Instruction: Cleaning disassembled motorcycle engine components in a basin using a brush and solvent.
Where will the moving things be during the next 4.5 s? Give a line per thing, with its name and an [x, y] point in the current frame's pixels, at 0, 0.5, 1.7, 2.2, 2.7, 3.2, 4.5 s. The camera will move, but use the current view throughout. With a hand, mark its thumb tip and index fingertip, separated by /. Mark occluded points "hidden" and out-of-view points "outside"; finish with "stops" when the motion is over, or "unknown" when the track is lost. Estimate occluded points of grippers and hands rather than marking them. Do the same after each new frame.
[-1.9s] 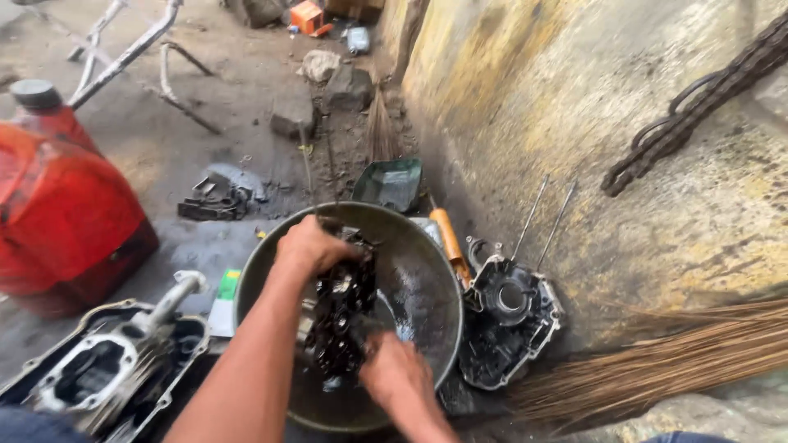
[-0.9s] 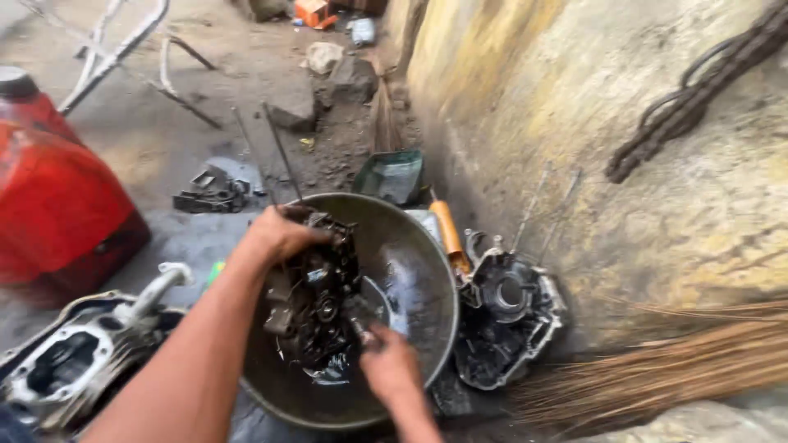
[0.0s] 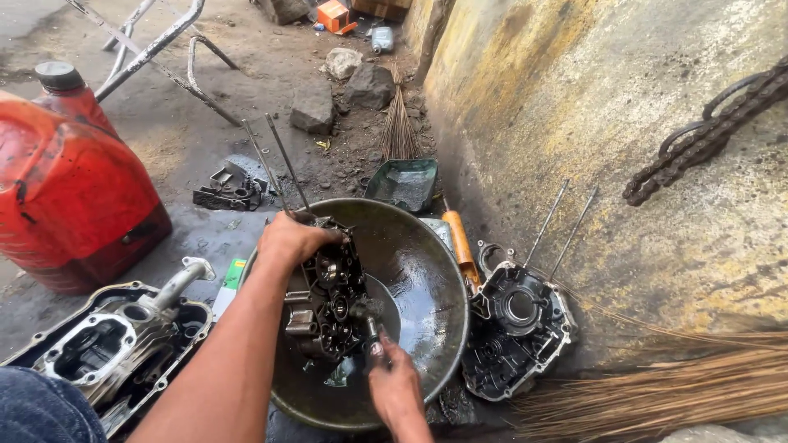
teal-handled cleaning brush: [374, 335] [365, 341] [357, 330] [352, 339] [359, 344] [353, 346] [363, 345]
left hand: [340, 241]/[303, 226] [353, 249]/[331, 224] [371, 260]/[341, 222] [364, 260]/[337, 222] [364, 258]/[338, 224] [361, 258]/[333, 225] [359, 252]/[344, 222]
right hand: [376, 363]/[387, 337] [365, 358]/[367, 344] [373, 352]/[378, 335] [364, 351]/[372, 340] [379, 357]/[380, 351] [374, 355]/[378, 353] [368, 354]/[382, 357]

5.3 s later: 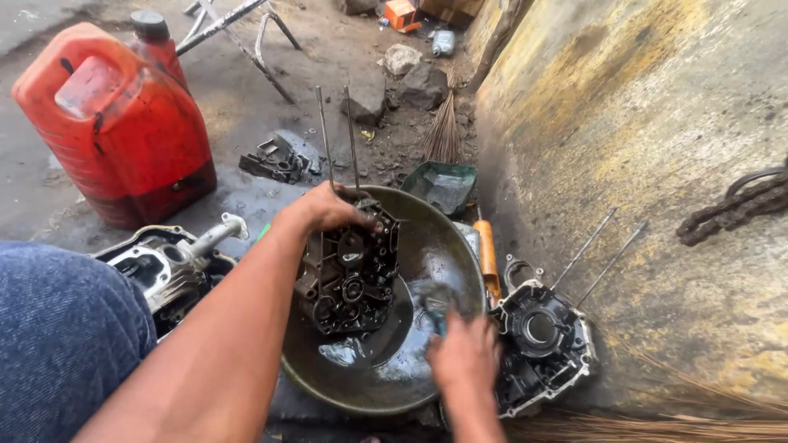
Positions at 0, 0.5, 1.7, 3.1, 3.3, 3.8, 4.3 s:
black oily crankcase half with two long studs: [352, 271] [343, 273] [359, 272] [369, 275] [367, 276] [374, 273] [379, 278]
teal-handled cleaning brush: [438, 315] [387, 313] stops
left hand: [376, 231]/[362, 201] [374, 238]/[368, 209] [388, 238]/[385, 210] [398, 241]/[389, 212] [397, 239]/[386, 210] [406, 242]/[386, 207] [409, 250]/[400, 214]
right hand: [432, 338]/[448, 311] [375, 367]/[369, 352] [371, 368]/[370, 348] [399, 352]/[400, 349] [385, 374]/[392, 344] [385, 374]/[380, 332] [389, 371]/[379, 341]

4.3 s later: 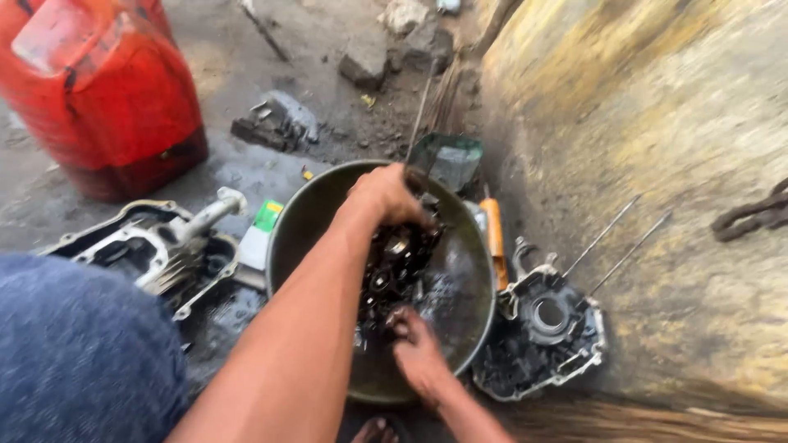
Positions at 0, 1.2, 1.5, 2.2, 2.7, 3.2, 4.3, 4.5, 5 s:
black oily crankcase half with two long studs: [396, 258] [389, 259] [389, 265] [392, 269] [393, 254] [433, 270] [428, 258] [420, 267] [408, 250]
teal-handled cleaning brush: [432, 312] [432, 312] [432, 312] [443, 330] [426, 315] [439, 330] [442, 315] [429, 324] [505, 362]
left hand: [432, 231]/[421, 189] [422, 221]/[395, 183] [431, 223]/[404, 181] [430, 225]/[391, 185] [432, 216]/[397, 176] [466, 244]/[446, 198] [464, 228]/[441, 185] [462, 234]/[440, 192] [436, 188]/[412, 185]
right hand: [400, 351]/[390, 321] [385, 338]/[417, 294] [386, 346]/[418, 303] [438, 333]/[451, 308] [425, 316]/[427, 332] [432, 331]/[430, 336] [439, 340]/[439, 341] [426, 342]/[422, 342] [478, 364]/[481, 348]

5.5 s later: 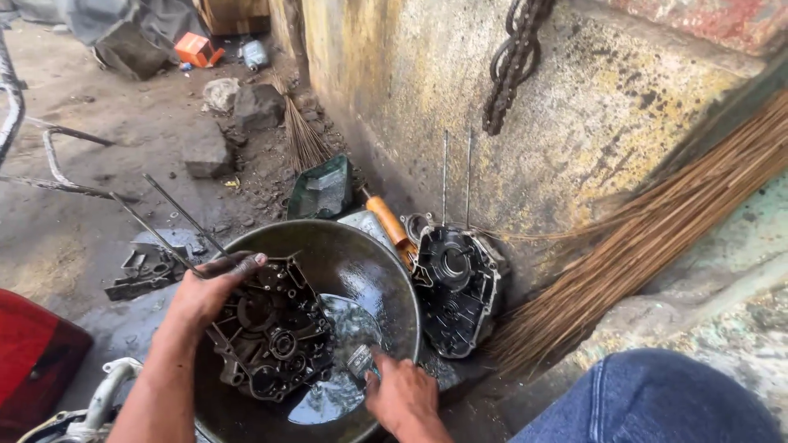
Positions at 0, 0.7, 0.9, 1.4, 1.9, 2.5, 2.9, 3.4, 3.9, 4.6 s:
black oily crankcase half with two long studs: [271, 327] [284, 325] stops
left hand: [259, 262]/[248, 258] [272, 254]/[272, 259] [277, 255]/[278, 261] [278, 256]/[279, 261] [278, 255]/[280, 257] stops
right hand: [368, 376]/[375, 351] [376, 368]/[374, 342] [342, 392]/[337, 385] [331, 422]/[326, 415] [330, 425]/[325, 411] [324, 423]/[320, 416] [326, 421]/[321, 412] [329, 426]/[323, 376] [317, 426]/[318, 363] [322, 395]/[346, 344]

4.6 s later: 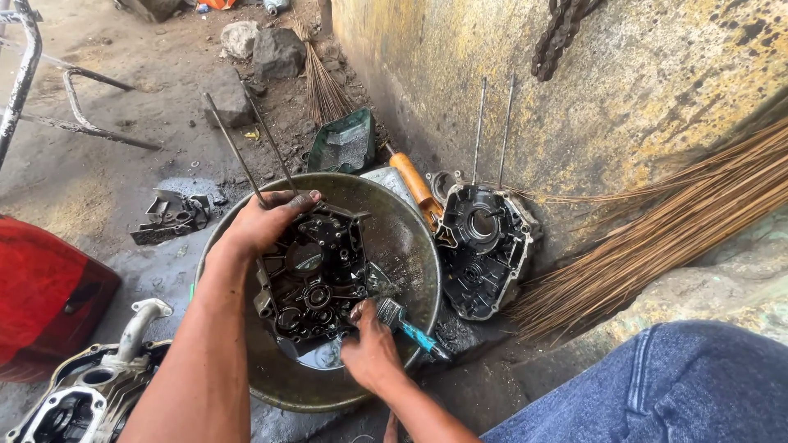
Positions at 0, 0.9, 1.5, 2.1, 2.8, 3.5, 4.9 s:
black oily crankcase half with two long studs: [313, 276] [311, 276] [304, 265] [309, 272] [312, 273] [289, 278] [294, 281]
teal-handled cleaning brush: [409, 327] [409, 327] [409, 327] [409, 327] [409, 327] [370, 315] [366, 299]
left hand: [316, 200]/[315, 205] [303, 197]/[312, 201] [277, 194]/[258, 205] [292, 195]/[279, 202] [298, 197]/[284, 199] [249, 210]/[244, 220] [273, 203]/[265, 213]
right hand: [350, 347]/[374, 299] [367, 354]/[362, 313] [337, 346]/[336, 314] [338, 327]/[355, 299] [363, 327]/[359, 293] [379, 346]/[383, 325] [370, 316]/[387, 289]

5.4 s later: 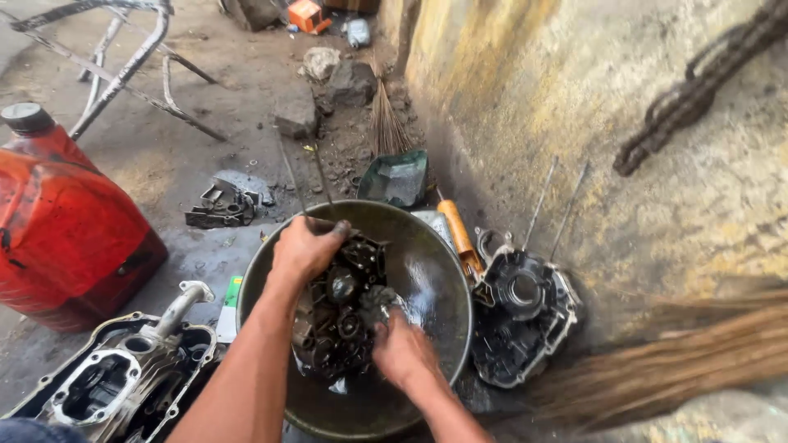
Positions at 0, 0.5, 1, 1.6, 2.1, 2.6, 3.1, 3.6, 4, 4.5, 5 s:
black oily crankcase half with two long studs: [341, 305] [335, 296] [320, 293] [311, 303] [318, 307] [322, 302] [325, 305] [326, 303] [328, 308] stops
teal-handled cleaning brush: [385, 315] [400, 330] [405, 301] [420, 342] [420, 342] [420, 342] [420, 342] [420, 342] [420, 342] [420, 342] [392, 340]
left hand: [349, 220]/[329, 222] [328, 224]/[313, 227] [266, 231]/[231, 256] [291, 228]/[265, 236] [304, 227]/[286, 233] [313, 225]/[292, 228] [323, 227]/[305, 232] [323, 226]/[304, 231] [328, 228]/[308, 231] [321, 229]/[301, 234] [312, 229]/[286, 235]
right hand: [383, 320]/[393, 313] [401, 337]/[400, 333] [413, 325]/[420, 290] [379, 332]/[380, 306] [349, 350]/[379, 289] [349, 341]/[383, 289] [357, 338]/[366, 294] [347, 338]/[365, 293] [356, 331]/[362, 288] [355, 339]/[359, 295] [388, 357]/[401, 315]

